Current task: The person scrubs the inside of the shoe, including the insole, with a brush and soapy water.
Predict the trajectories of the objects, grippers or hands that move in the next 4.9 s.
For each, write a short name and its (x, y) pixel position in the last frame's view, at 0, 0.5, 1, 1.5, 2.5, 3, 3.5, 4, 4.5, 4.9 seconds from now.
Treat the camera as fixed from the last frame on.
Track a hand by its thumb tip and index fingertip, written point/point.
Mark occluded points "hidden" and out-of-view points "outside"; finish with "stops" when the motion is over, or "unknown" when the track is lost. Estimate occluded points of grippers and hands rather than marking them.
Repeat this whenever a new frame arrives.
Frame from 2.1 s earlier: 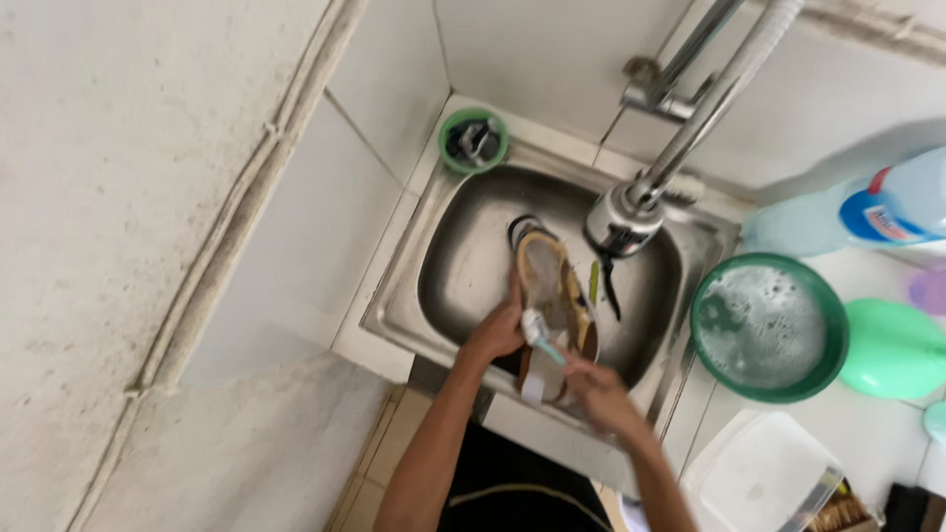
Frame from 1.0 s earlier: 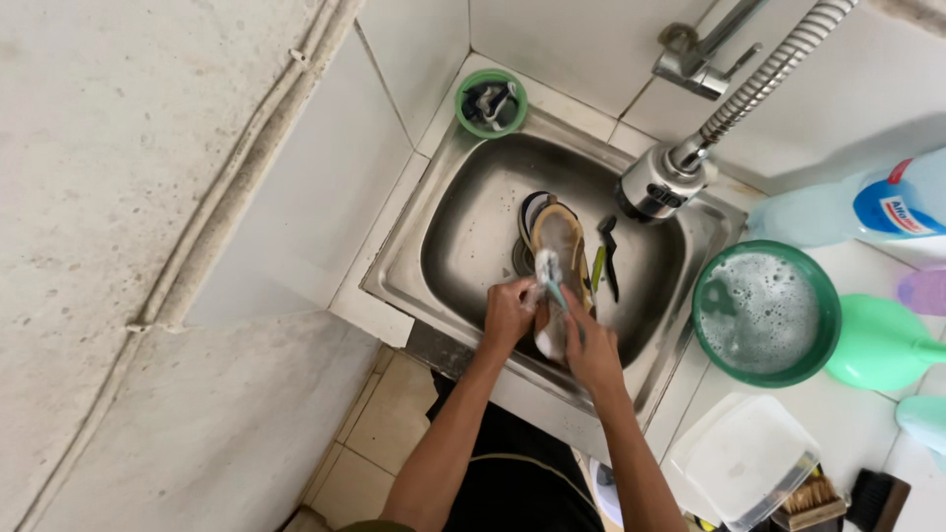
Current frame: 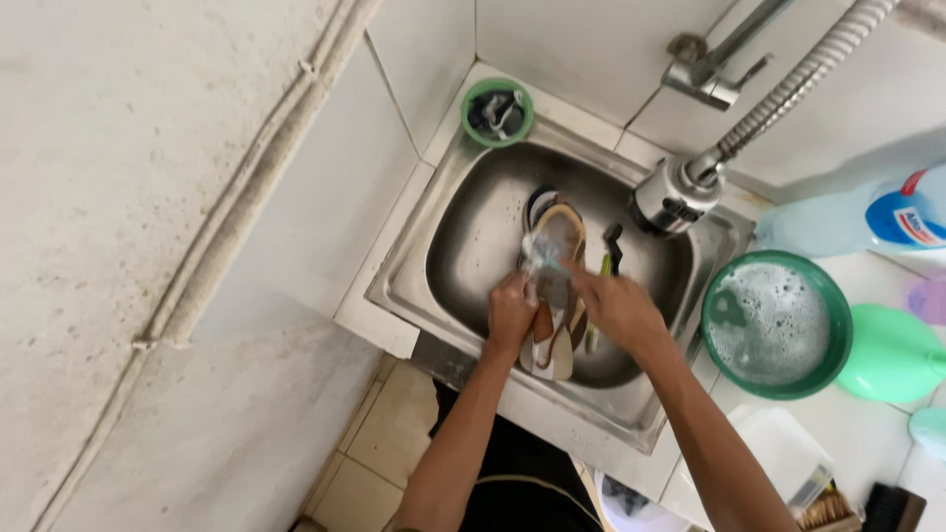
tan and navy sneaker: (556, 281) (549, 273) (539, 271) (550, 281) (560, 296) (564, 296) (551, 293) (549, 310) (546, 312) (554, 325)
light blue scrub brush with white bristles: (548, 257) (560, 260) (536, 234) (554, 184) (535, 307) (559, 305) (774, 331) (660, 356) (544, 348) (563, 365)
left hand: (531, 275)/(536, 269) (532, 276)/(526, 272) (515, 270)/(516, 279) (526, 290)/(527, 289) (524, 293)/(530, 298) (533, 302)/(534, 306) (513, 296)/(521, 297) (534, 357)/(523, 360) (526, 373)/(523, 380) (543, 381)/(536, 387)
right hand: (585, 287)/(568, 274) (587, 299)/(572, 275) (576, 290)/(546, 250) (574, 248)/(555, 203) (559, 340)/(560, 315) (556, 354)/(556, 328) (751, 375)/(765, 349) (666, 405)/(654, 371) (557, 392)/(553, 394) (569, 403)/(572, 376)

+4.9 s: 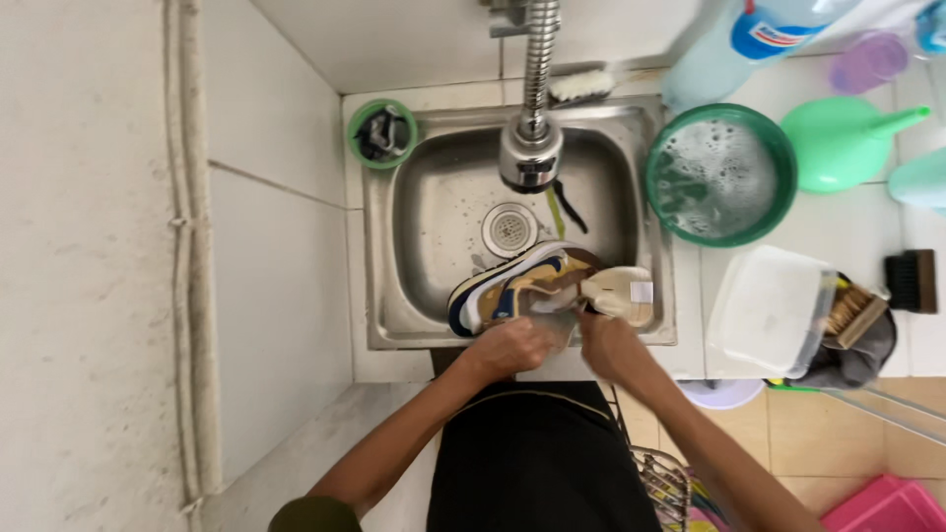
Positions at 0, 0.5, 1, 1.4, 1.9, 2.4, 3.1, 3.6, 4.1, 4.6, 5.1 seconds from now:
tan and navy sneaker: (532, 291) (530, 301) (535, 298) (526, 305) (516, 310) (511, 306) (517, 303) (522, 282) (522, 262) (478, 250) (479, 241)
light blue scrub brush with white bristles: (563, 318) (581, 308) (573, 311) (573, 308) (560, 311) (544, 330) (566, 306) (587, 300) (693, 190) (690, 179) (692, 189)
left hand: (549, 344)/(548, 351) (558, 358)/(558, 363) (562, 357)/(561, 360) (561, 360)/(563, 364) (549, 362)/(547, 368) (542, 367)/(546, 370) (546, 352)/(547, 356) (522, 336)/(534, 335) (531, 303)/(528, 296) (482, 248)/(480, 249) (542, 299)/(541, 290)
right hand: (585, 347)/(577, 321) (599, 351)/(582, 333) (591, 338)/(599, 338) (581, 337)/(584, 344) (572, 338)/(569, 351) (567, 354)/(570, 366) (585, 329)/(590, 329) (618, 319)/(605, 316) (717, 234)/(706, 233) (713, 228)/(703, 217) (710, 220)/(715, 217)

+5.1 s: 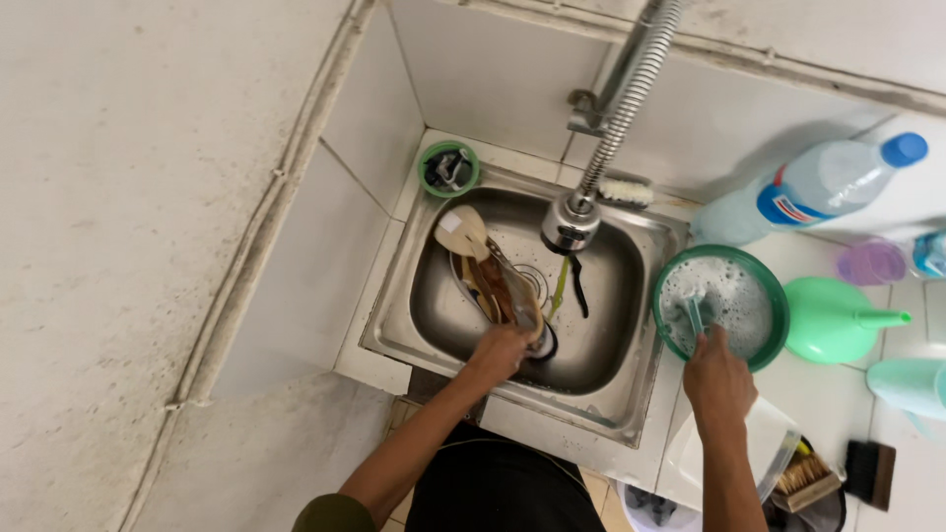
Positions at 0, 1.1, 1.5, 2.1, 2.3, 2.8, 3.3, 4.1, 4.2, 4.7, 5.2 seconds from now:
tan and navy sneaker: (497, 288) (507, 302) (509, 300) (513, 300) (514, 295) (523, 312) (526, 310) (519, 314) stops
light blue scrub brush with white bristles: (695, 315) (590, 327) (497, 310) (502, 305) (505, 299) (539, 324) (693, 323) (688, 330) (686, 330) (686, 322) (470, 284)
left hand: (532, 361)/(534, 353) (471, 308)/(477, 255) (484, 282)/(497, 268) (501, 277)/(516, 271) (481, 325)/(512, 265) (496, 275)/(507, 257) (492, 272)/(497, 249) (491, 265)/(477, 252) (515, 279)/(503, 249) (470, 268)/(478, 264) (452, 258)/(476, 257)
right hand: (702, 347)/(708, 347) (623, 372)/(621, 374) (503, 325)/(506, 341) (514, 318)/(527, 337) (517, 311)/(518, 335) (564, 348)/(575, 365) (691, 365)/(700, 350) (686, 359)/(693, 341) (685, 358)/(691, 340) (683, 357)/(689, 337) (478, 321)/(477, 292)

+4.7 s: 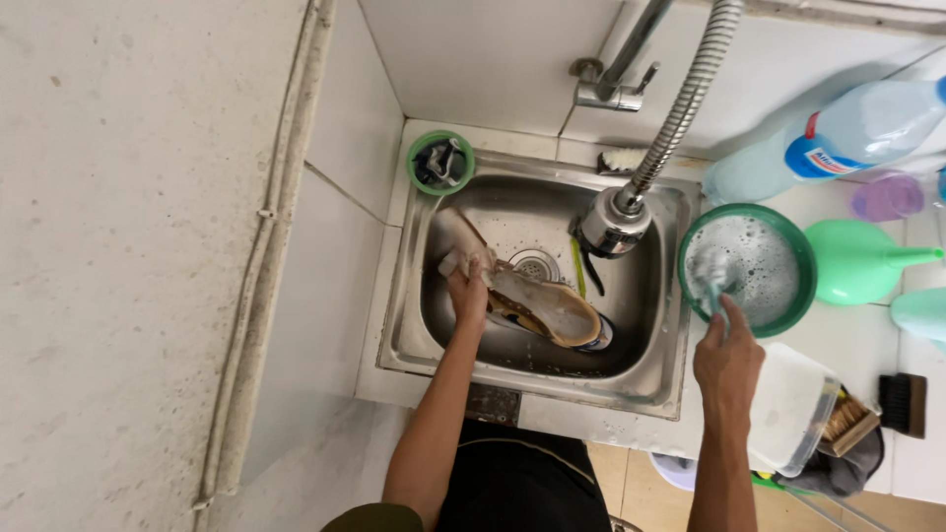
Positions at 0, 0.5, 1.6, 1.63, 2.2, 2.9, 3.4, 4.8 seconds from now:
light blue scrub brush with white bristles: (715, 291) (482, 283) (495, 304) (494, 303) (517, 318) (482, 299) (504, 321) (466, 273)
left hand: (478, 265)/(484, 259) (457, 258)/(480, 251) (473, 271)/(469, 255) (485, 273)/(472, 252) (487, 295)/(487, 269) (443, 279)/(461, 271) (446, 281)/(479, 264) (433, 269)/(462, 265)
right hand: (719, 329)/(719, 306) (497, 322)/(490, 290) (505, 332)/(498, 320) (504, 333)/(500, 321) (528, 353)/(522, 335) (489, 334)/(487, 312) (525, 342)/(514, 339) (479, 320)/(475, 290)

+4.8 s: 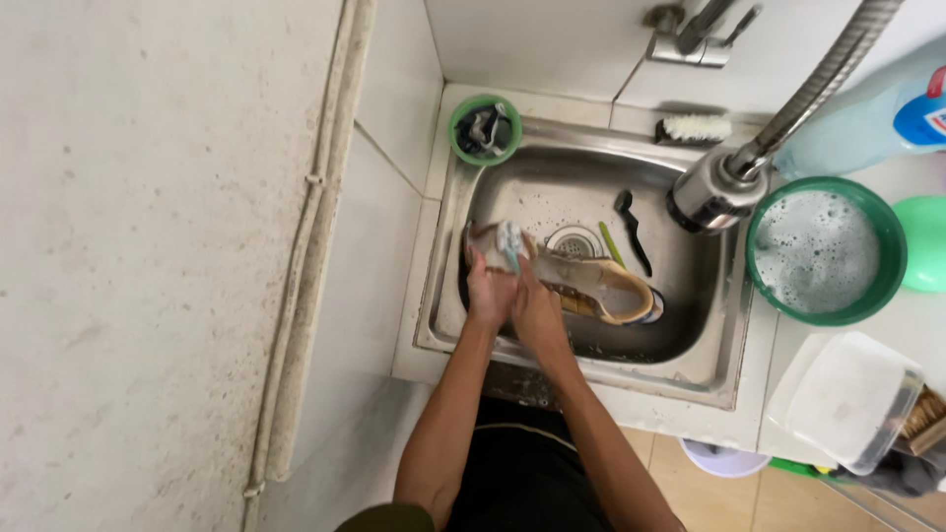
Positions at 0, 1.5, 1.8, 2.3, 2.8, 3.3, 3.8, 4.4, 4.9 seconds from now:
tan and navy sneaker: (573, 284) (557, 285) (563, 289) (586, 282) (590, 282) (598, 281) (590, 293) (586, 278) (572, 280)
light blue scrub brush with white bristles: (511, 251) (533, 278) (506, 258) (526, 275) (740, 275) (791, 271) (522, 267) (522, 240) (524, 244)
left hand: (476, 246)/(505, 243) (461, 242)/(502, 222) (461, 242)/(495, 226) (493, 240)/(530, 235) (549, 249)/(554, 240) (578, 216)/(573, 225) (504, 216)/(528, 207) (492, 227)/(517, 219) (470, 236)/(484, 222)
right hand: (524, 301)/(520, 269) (552, 297)/(555, 306) (525, 297)/(514, 272) (546, 327)/(537, 294) (724, 323)/(738, 295) (777, 321)/(786, 296) (549, 299)/(540, 268) (540, 295)/(531, 271) (535, 280)/(532, 253)

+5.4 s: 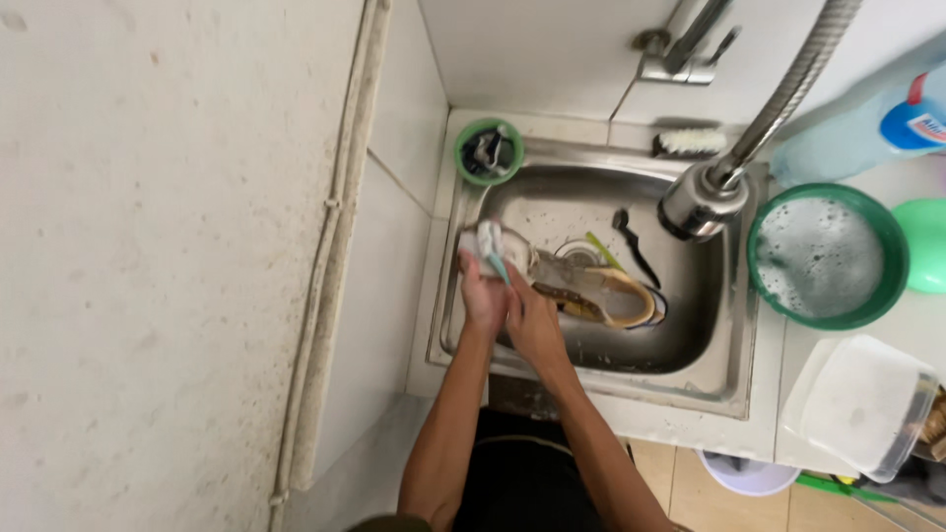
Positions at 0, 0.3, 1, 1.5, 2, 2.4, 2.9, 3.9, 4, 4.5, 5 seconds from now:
light blue scrub brush with white bristles: (495, 257) (509, 258) (495, 261) (506, 267) (512, 275) (613, 286) (785, 263) (504, 224) (504, 232) (504, 250) (493, 270)
left hand: (467, 251)/(490, 238) (447, 246)/(467, 219) (439, 250)/(464, 221) (436, 264)/(466, 231) (437, 256)/(467, 226) (521, 277)/(551, 260) (494, 242)/(515, 227) (481, 237)/(496, 221) (491, 243)/(502, 228) (488, 245)/(501, 228) (472, 246)/(492, 226)
right hand: (511, 297)/(502, 268) (523, 301)/(516, 274) (517, 305)/(508, 275) (516, 290)/(512, 265) (526, 314)/(519, 285) (622, 325)/(623, 295) (765, 317)/(778, 286) (524, 279)/(514, 247) (527, 273)/(515, 243) (524, 294)/(515, 264) (520, 305)/(512, 275)

